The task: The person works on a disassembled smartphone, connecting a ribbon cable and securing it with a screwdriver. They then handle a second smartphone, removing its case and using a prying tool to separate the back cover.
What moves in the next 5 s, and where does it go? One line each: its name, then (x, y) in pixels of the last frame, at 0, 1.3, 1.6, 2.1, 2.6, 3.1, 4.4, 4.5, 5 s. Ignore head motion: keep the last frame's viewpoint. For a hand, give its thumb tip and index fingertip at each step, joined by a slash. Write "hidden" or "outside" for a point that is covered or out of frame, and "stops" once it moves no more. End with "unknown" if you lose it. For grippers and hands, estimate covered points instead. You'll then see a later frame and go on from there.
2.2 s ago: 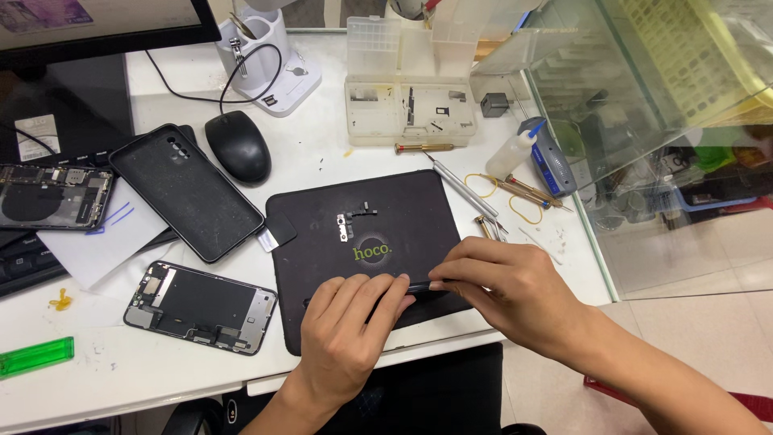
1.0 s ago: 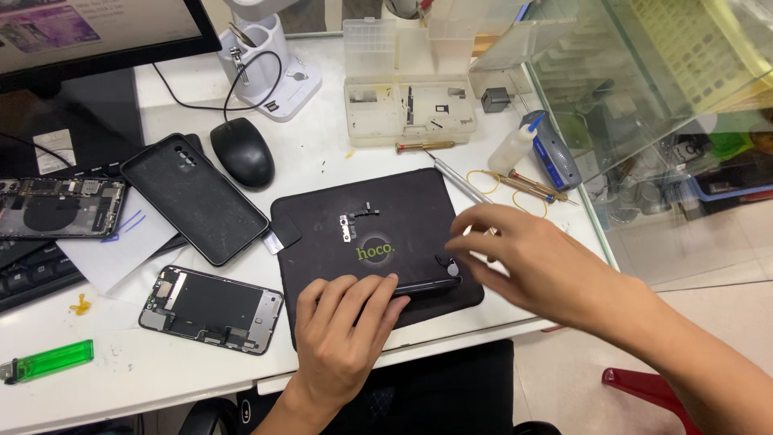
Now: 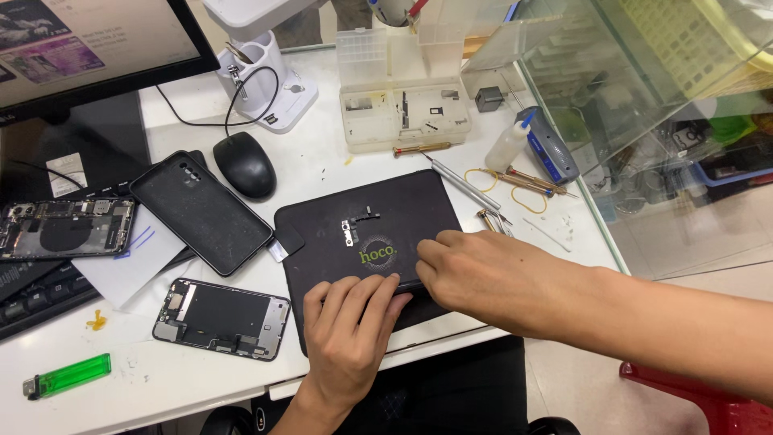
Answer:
black smartphone: (391, 290) (390, 287) (393, 291) (394, 294) (388, 301) (372, 306) (380, 291) (383, 292) (398, 304)
left hand: (406, 296)/(391, 278) (405, 294)/(390, 276) (406, 298)/(391, 280) (405, 301)/(390, 283) (400, 309)/(387, 289) (375, 318)/(360, 304) (384, 300)/(377, 280) (386, 301)/(372, 288) (385, 294)/(399, 294)
right hand: (473, 288)/(449, 277) (468, 281)/(444, 275) (459, 279)/(445, 276) (452, 287)/(451, 277) (409, 218)/(410, 216) (437, 237)/(435, 215) (523, 241)/(518, 229) (500, 272)/(493, 254) (428, 318)/(416, 271)

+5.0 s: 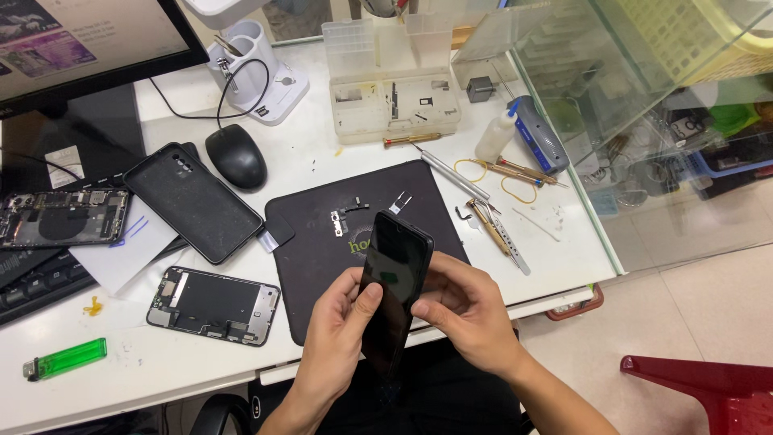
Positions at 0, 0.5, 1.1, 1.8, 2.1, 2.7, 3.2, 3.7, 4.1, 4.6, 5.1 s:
black smartphone: (390, 294) (382, 299) (371, 285) (388, 292) (396, 306) (398, 307) (375, 277) (373, 307) (372, 310) (381, 307) (365, 288)
flat black prying card with metal tip: (277, 234) (277, 234) (277, 234) (277, 234) (277, 234) (277, 234) (277, 234) (277, 234) (277, 234) (274, 230) (448, 243)
left hand: (377, 284)/(392, 285) (367, 297)/(373, 293) (363, 285)/(350, 273) (379, 288)/(377, 281) (388, 296)/(398, 296) (384, 295)/(403, 296) (362, 301)/(347, 282) (360, 314)/(363, 295) (356, 320)/(356, 302) (365, 310)/(365, 291) (387, 297)/(372, 271)
right hand: (419, 307)/(409, 261) (420, 323)/(407, 282) (498, 257)/(491, 234) (429, 303)/(419, 300) (437, 293)/(424, 294) (434, 299)/(420, 296) (481, 276)/(470, 252) (495, 190)/(502, 183) (329, 231)/(325, 216) (270, 247)/(278, 215) (439, 250)/(426, 220)

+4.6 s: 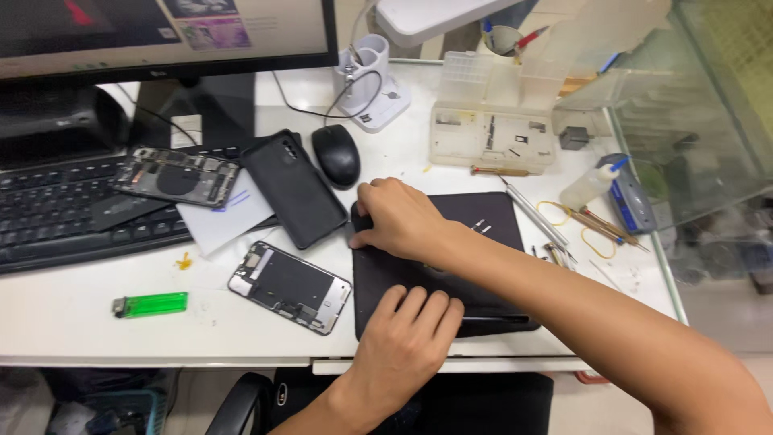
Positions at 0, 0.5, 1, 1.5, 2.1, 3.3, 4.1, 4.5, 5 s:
black smartphone: (461, 323) (449, 301) stops
flat black prying card with metal tip: (356, 227) (546, 276) (531, 326) (527, 319) (517, 318) (512, 322) (505, 327) (509, 325) (510, 319)
left hand: (444, 323)/(448, 304) (469, 315)/(460, 286) (474, 316)/(461, 294) stops
right hand: (354, 242)/(366, 214) (539, 280)/(536, 249) (536, 319)/(533, 306) (532, 312)/(527, 298) (525, 317)/(520, 303) (530, 325)/(512, 306) (527, 332)/(512, 305) (537, 327)/(516, 308) (540, 332)/(520, 309)

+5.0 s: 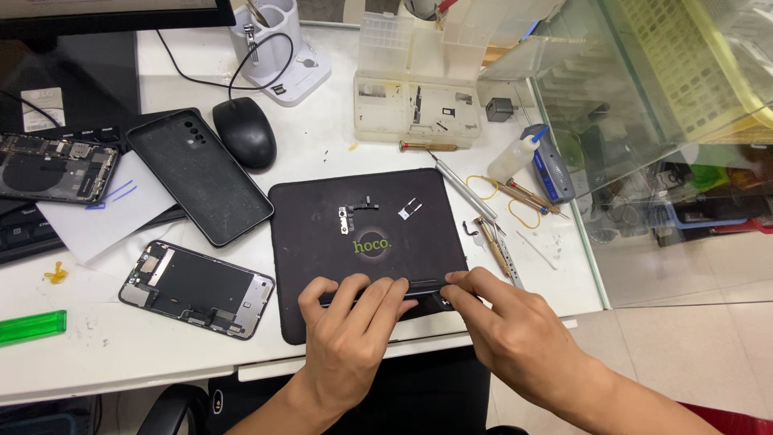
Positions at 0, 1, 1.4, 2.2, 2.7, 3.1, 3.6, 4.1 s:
flat black prying card with metal tip: (446, 301) (443, 303) (447, 303) (465, 315) (451, 313) (453, 304) (443, 319) (436, 316)
right hand: (473, 312)/(453, 290) (470, 312)/(451, 289) (461, 305)/(450, 286) (478, 312)/(465, 295) (459, 309)/(450, 295) (463, 303)/(451, 287) (452, 316)/(445, 300) (452, 312)/(442, 298)

